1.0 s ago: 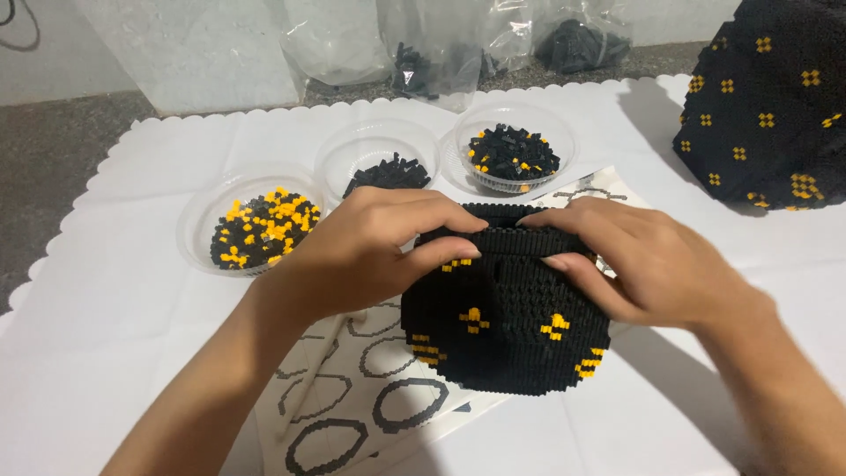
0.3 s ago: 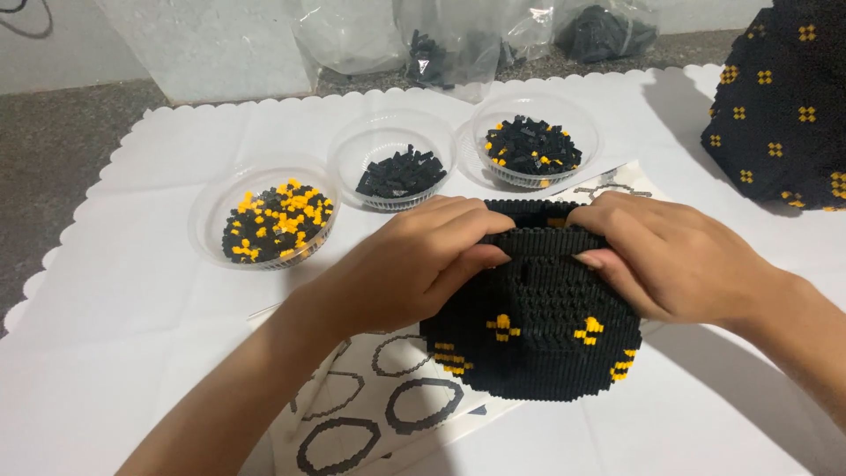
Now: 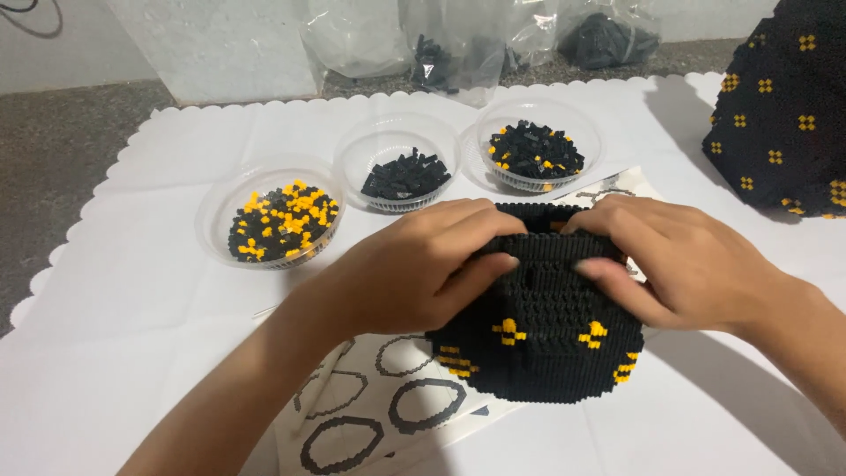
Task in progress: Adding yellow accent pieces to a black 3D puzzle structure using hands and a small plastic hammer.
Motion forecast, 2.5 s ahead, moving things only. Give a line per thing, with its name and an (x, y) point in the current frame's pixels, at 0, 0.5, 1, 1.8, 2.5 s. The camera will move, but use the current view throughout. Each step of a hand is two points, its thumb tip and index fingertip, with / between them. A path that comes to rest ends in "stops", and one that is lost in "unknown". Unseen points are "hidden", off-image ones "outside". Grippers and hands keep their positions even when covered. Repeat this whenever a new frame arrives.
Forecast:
left hand: (509, 264)/(525, 238) (531, 270)/(509, 256) (531, 274)/(507, 263) (531, 283)/(505, 275) (509, 270)/(514, 223)
right hand: (591, 268)/(574, 231) (582, 276)/(577, 238) (582, 277)/(577, 245) (575, 286)/(578, 253) (608, 245)/(568, 219)

